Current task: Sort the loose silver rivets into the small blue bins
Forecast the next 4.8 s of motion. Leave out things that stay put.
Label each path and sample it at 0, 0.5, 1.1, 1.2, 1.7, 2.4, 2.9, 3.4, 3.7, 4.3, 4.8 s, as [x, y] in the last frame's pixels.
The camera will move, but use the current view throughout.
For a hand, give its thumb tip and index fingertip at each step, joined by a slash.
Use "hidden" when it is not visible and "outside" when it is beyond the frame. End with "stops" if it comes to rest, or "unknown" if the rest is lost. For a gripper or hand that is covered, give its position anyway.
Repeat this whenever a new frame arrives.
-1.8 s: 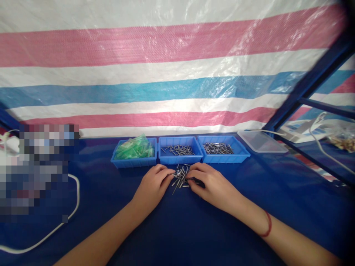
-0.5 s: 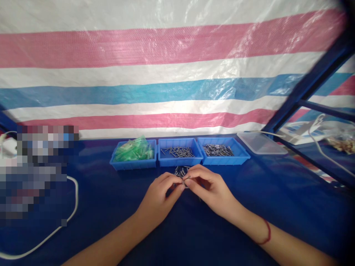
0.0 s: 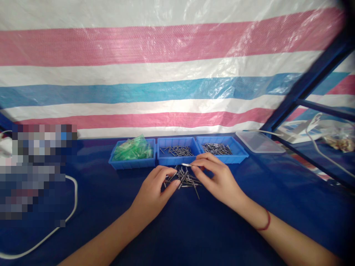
silver rivet: hidden hidden [173, 171] [178, 174] [183, 179] [181, 178] [213, 147] hidden hidden hidden hidden
left hand: [176, 181]/[177, 176] [167, 185]/[170, 178] [169, 175]/[172, 175] [173, 177]/[177, 177] [180, 185]/[180, 186] [176, 182]/[178, 183] [177, 191]/[178, 179] [174, 186]/[174, 183] [172, 180]/[172, 181] [180, 186]/[180, 184] [175, 181]/[174, 171]
right hand: [196, 168]/[191, 169] [203, 162]/[200, 164] [186, 182]/[184, 176] [186, 181]/[184, 177] [189, 177]/[189, 181] [187, 180]/[186, 182] [218, 146]/[219, 147] [197, 167]/[195, 164] [189, 179]/[186, 179] [185, 180]/[185, 184] [182, 187]/[180, 194]

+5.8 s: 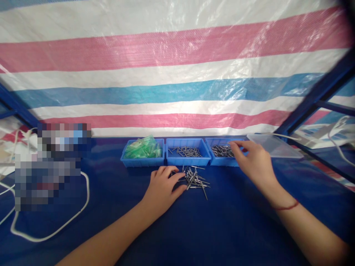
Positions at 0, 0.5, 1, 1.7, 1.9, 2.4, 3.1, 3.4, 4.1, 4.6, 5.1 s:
silver rivet: hidden hidden [191, 178] [193, 179] [190, 175] [233, 146] hidden hidden hidden hidden hidden
silver rivet: hidden hidden hidden hidden hidden hidden [188, 178] [191, 180] [190, 175] [228, 142] hidden
left hand: [184, 186]/[186, 176] [181, 180]/[181, 181] [188, 181]/[190, 181] [190, 184]/[191, 186] [186, 179]/[186, 180] [181, 184]/[182, 180] [184, 180]/[185, 181] [189, 185]/[189, 185] [185, 179]/[185, 179] [184, 185]/[185, 178] [179, 181]/[177, 181]
right hand: [232, 146]/[230, 146] [205, 169]/[202, 168] [197, 180]/[193, 182] [198, 178]/[195, 180] [196, 176]/[193, 179] [236, 145]/[238, 145] [194, 182]/[192, 180] [193, 179]/[193, 183] [196, 177]/[193, 179] [235, 144]/[235, 143] [213, 161]/[211, 161]

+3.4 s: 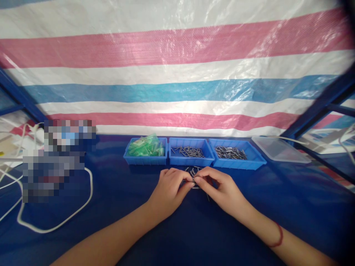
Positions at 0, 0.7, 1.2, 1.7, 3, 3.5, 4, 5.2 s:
silver rivet: [194, 180] [193, 175] [233, 143] hidden hidden hidden hidden hidden
left hand: [192, 184]/[192, 184] [187, 179]/[188, 178] [186, 185]/[188, 177] [182, 180]/[180, 180] [193, 186]/[191, 186] [187, 180]/[186, 166] [189, 182]/[186, 166] [188, 189]/[188, 173]
right hand: [196, 179]/[195, 183] [200, 177]/[196, 179] [240, 146]/[240, 144] [217, 161]/[215, 162] [196, 182]/[195, 185] [196, 186]/[194, 188] [194, 186]/[193, 189] [213, 181]/[211, 177]

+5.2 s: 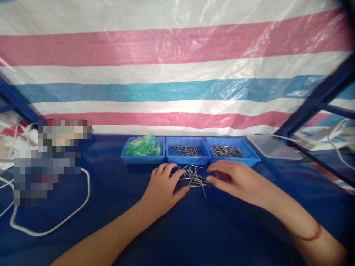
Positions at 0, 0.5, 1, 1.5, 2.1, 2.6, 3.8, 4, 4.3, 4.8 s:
silver rivet: hidden hidden hidden hidden hidden hidden hidden [176, 173] [191, 179] [193, 180]
left hand: [186, 187]/[185, 172] [178, 184]/[177, 176] [178, 179]/[179, 180] [186, 179]/[189, 180] [187, 178]/[188, 180] [185, 176]/[186, 177] [170, 177]/[173, 177] [174, 173]/[178, 169] [188, 181]/[191, 175] [196, 189]/[197, 185]
right hand: [210, 179]/[208, 176] [200, 189]/[195, 182] [197, 185]/[192, 183] [191, 187]/[186, 189] [191, 185]/[189, 191] [197, 179]/[196, 180] [209, 165]/[205, 161] [201, 173]/[198, 174] [195, 182]/[195, 184] [197, 182]/[197, 185]

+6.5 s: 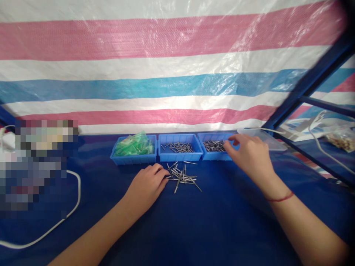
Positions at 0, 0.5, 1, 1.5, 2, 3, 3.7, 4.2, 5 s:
silver rivet: hidden [175, 174] [183, 176] [183, 176] [184, 174] hidden hidden hidden hidden
silver rivet: hidden hidden hidden hidden hidden [180, 178] [182, 178] [182, 177] [208, 145]
left hand: [167, 179]/[169, 177] [172, 177]/[176, 176] [179, 177]/[178, 172] [179, 176]/[180, 176] [178, 177]/[179, 177] [174, 178]/[176, 182] [179, 177]/[179, 178] [178, 177]/[180, 177] [182, 190]/[180, 178]
right hand: [228, 143]/[230, 143] [189, 178]/[185, 172] [188, 179]/[185, 186] [186, 180]/[183, 185] [189, 178]/[188, 181] [189, 175]/[186, 179] [184, 181]/[183, 189] [185, 181]/[183, 185] [213, 151]/[210, 150]

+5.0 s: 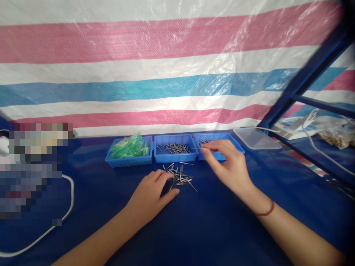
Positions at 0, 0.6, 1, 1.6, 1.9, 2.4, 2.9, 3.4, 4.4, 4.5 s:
silver rivet: hidden [171, 176] [177, 179] [179, 180] [176, 178] [207, 138] hidden hidden hidden hidden
silver rivet: hidden [193, 203] [193, 203] [193, 203] [193, 203] [193, 203] [180, 188] [175, 179] [173, 179] [179, 167]
left hand: [176, 191]/[174, 179] [169, 178]/[171, 178] [178, 184]/[175, 185] [178, 187]/[177, 188] [173, 182]/[174, 182] [189, 205]/[196, 196] [176, 190]/[182, 188] [177, 184]/[178, 173] [171, 181]/[171, 180] [172, 182]/[174, 177]
right hand: [206, 152]/[203, 151] [197, 159]/[195, 160] [180, 182]/[181, 185] [183, 182]/[183, 185] [185, 179]/[183, 181] [213, 142]/[212, 145] [200, 155]/[198, 155] [180, 180]/[181, 183] [181, 180]/[179, 185] [188, 172]/[184, 174]

